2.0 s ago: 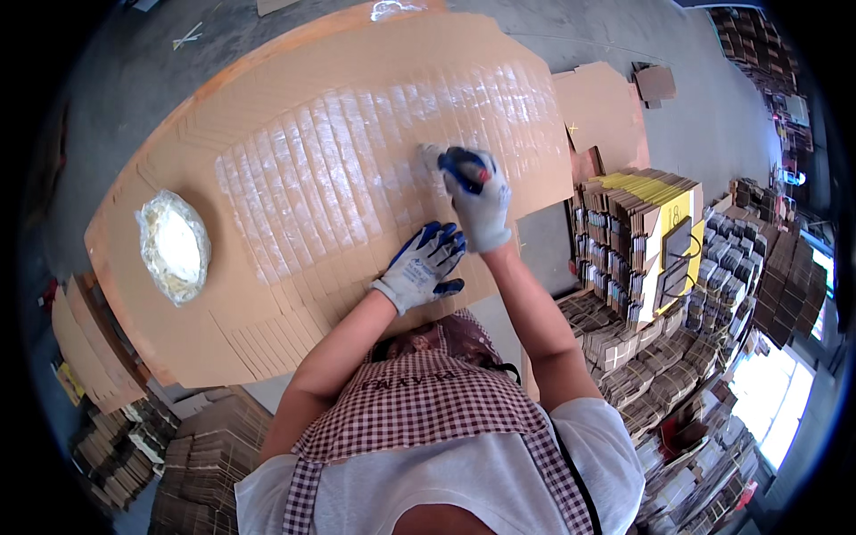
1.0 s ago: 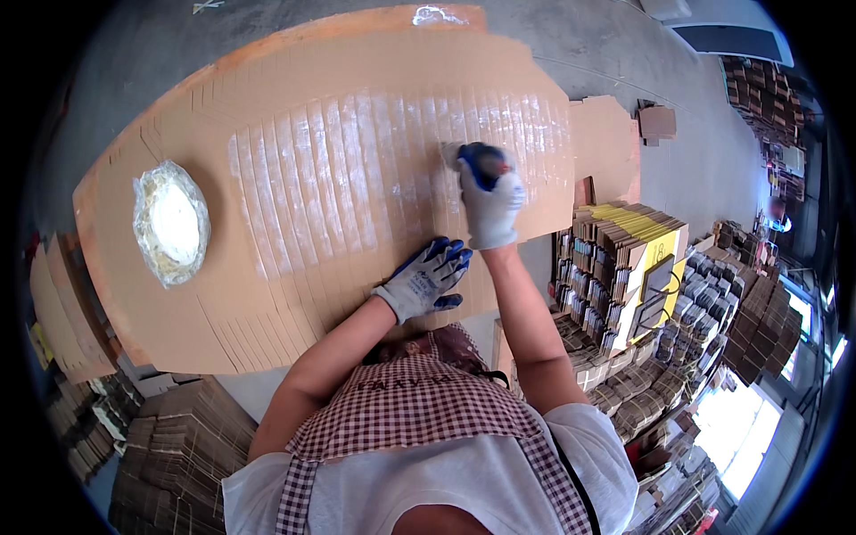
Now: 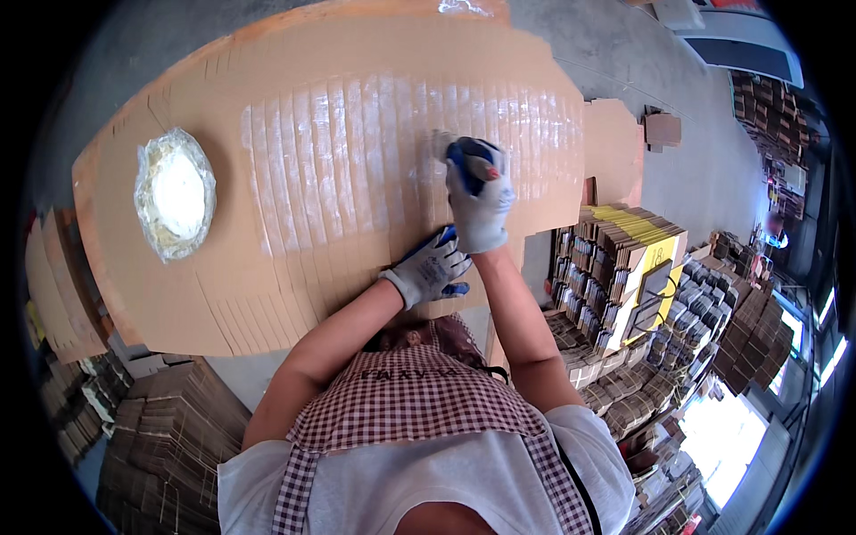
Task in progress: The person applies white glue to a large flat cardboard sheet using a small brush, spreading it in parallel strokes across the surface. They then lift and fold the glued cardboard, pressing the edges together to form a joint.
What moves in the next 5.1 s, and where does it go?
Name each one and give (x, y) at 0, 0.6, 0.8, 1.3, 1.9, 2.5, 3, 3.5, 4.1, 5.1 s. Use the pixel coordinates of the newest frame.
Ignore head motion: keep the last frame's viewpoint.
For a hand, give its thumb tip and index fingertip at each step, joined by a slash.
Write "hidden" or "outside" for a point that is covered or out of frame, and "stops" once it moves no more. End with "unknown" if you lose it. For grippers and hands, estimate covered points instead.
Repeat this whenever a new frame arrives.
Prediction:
small glue brush with red-tipped handle: (464, 155) (487, 193) (471, 210) (481, 223) (465, 220) (535, 221) (475, 237) (558, 227) (566, 192) (181, 174)
left hand: (468, 293)/(465, 261) (465, 291)/(473, 255) (467, 292)/(476, 252) (461, 292)/(472, 254) (459, 287)/(469, 249) (460, 288)/(470, 248) (453, 288)/(461, 249) (480, 300)/(493, 260) (497, 282)/(512, 240) (504, 269)/(518, 233)
right hand: (448, 165)/(464, 144) (469, 197)/(485, 180) (468, 218)/(477, 202) (465, 230)/(482, 210) (460, 227)/(470, 211) (522, 226)/(540, 212) (473, 254)/(479, 233) (545, 227)/(562, 219) (558, 200)/(573, 187) (179, 198)/(185, 160)

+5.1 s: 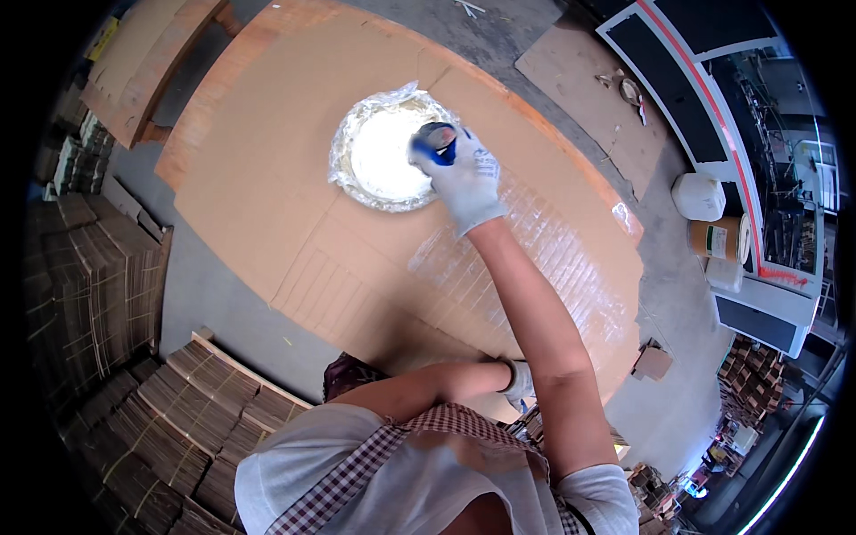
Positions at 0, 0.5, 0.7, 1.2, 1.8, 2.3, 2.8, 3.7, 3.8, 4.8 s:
small glue brush with red-tipped handle: (428, 143) (450, 161) (513, 216) (592, 367) (576, 356) (568, 377) (587, 388) (598, 345) (577, 340) (620, 315)
left hand: (523, 400)/(547, 382) (515, 396)/(532, 383) (507, 400)/(522, 390) (511, 405)/(532, 385) (507, 399)/(529, 379) (508, 400)/(532, 380) (510, 401)/(534, 384) (510, 401)/(532, 382) (511, 402)/(530, 382) (511, 404)/(535, 387)
right hand: (412, 156)/(435, 137) (493, 156)/(475, 170) (548, 218)/(530, 224) (581, 367)/(596, 364) (562, 366)/(583, 353) (559, 392)/(571, 381) (580, 396)/(591, 385) (586, 356)/(599, 343) (570, 352)/(585, 338) (612, 310)/(620, 310)

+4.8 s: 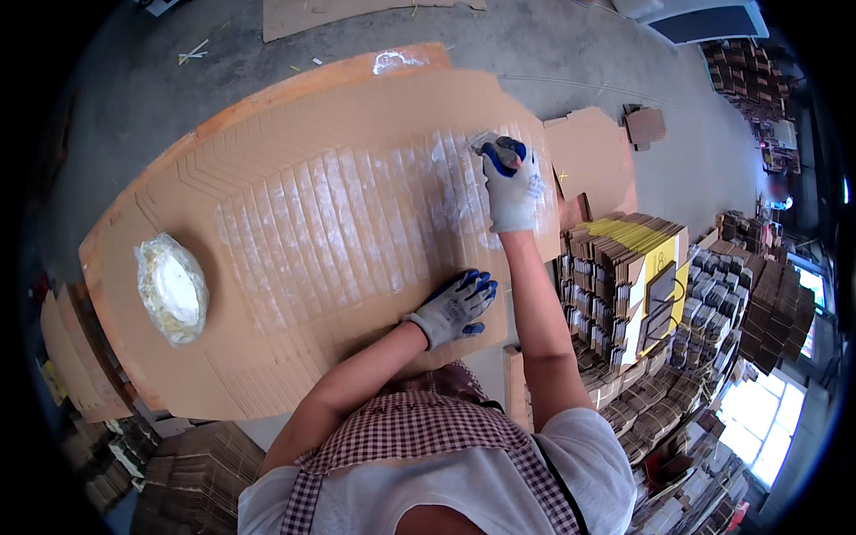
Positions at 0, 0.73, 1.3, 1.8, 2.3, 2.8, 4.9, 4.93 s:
small glue brush with red-tipped handle: (498, 151) (504, 128) (497, 134) (536, 123) (488, 150) (476, 173) (489, 231) (493, 227)
right hand: (480, 157)/(496, 145) (483, 131)/(504, 130) (492, 135)/(513, 132) (523, 118)/(544, 122) (475, 158)/(495, 144) (472, 177)/(487, 159) (479, 229)/(498, 221) (483, 226)/(502, 219)

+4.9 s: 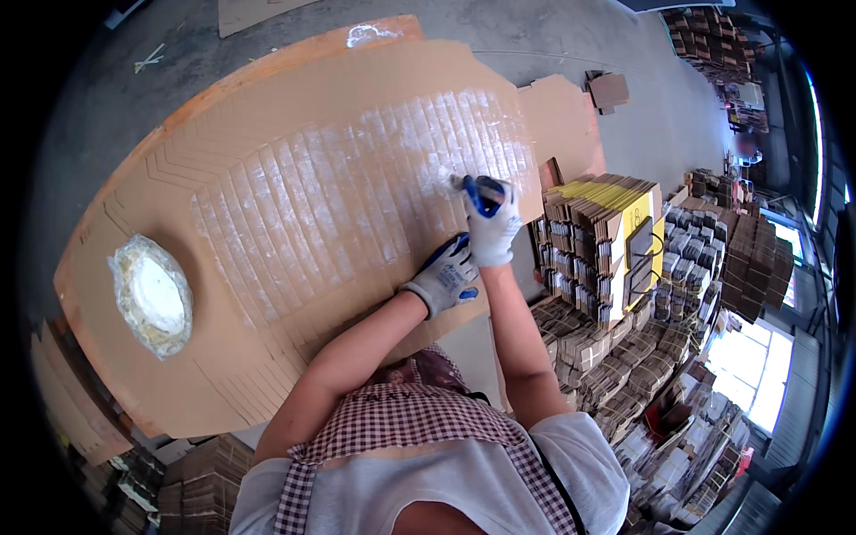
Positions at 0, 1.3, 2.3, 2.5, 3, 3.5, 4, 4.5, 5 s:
small glue brush with red-tipped handle: (477, 189) (489, 222) (534, 196) (518, 218) (517, 210) (511, 189) (518, 144) (536, 113) (573, 178)
right hand: (468, 188)/(486, 180) (498, 220)/(514, 203) (526, 201)/(537, 187) (513, 223)/(527, 201) (504, 216)/(516, 198) (502, 194)/(518, 172) (507, 148)/(520, 135) (532, 112)/(546, 112) (570, 176)/(575, 171)

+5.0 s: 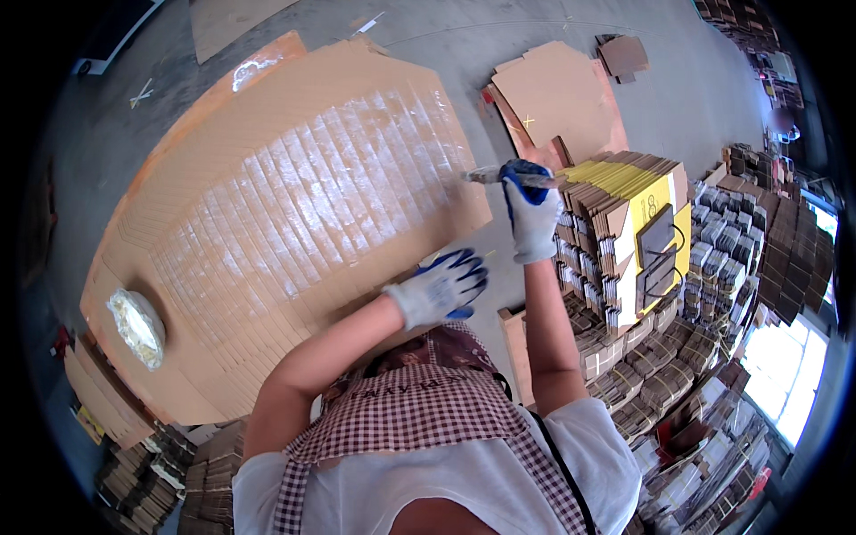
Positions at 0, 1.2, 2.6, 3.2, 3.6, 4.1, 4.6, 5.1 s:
small glue brush with red-tipped handle: (514, 177) (502, 176) (466, 92) (481, 70) (445, 86) (461, 68) (427, 96) (421, 136)
left hand: (470, 312)/(479, 279) (492, 220)/(500, 208) (502, 225)/(505, 215) (502, 230)/(505, 223) (506, 224)/(510, 215) (508, 223)/(511, 205) (511, 225)/(516, 208) (508, 219)/(515, 201)
right hand: (507, 176)/(517, 166) (491, 183)/(503, 166) (459, 83)/(477, 81) (469, 68)/(483, 65) (447, 84)/(449, 76) (450, 70)/(472, 65) (415, 104)/(434, 86) (430, 153)/(416, 131)

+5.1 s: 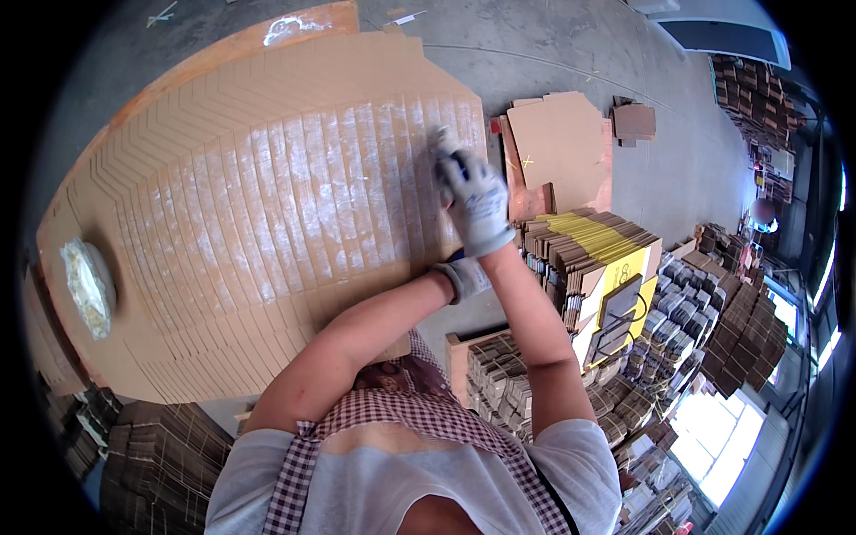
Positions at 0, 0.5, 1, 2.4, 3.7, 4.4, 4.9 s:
small glue brush with red-tipped handle: (445, 163) (461, 141) (469, 135) (495, 205) (529, 189) (495, 243) (453, 257)
left hand: (492, 258)/(503, 242) (490, 268)/(499, 253) (488, 270)/(497, 256) (500, 262)/(509, 256) (483, 267)/(482, 263) (496, 270)/(501, 267) (485, 232)/(494, 223)
right hand: (448, 184)/(443, 158) (451, 166)/(454, 136) (450, 146)/(468, 122) (490, 211)/(506, 194) (523, 195)/(532, 182) (484, 243)/(501, 232) (452, 258)/(470, 238)

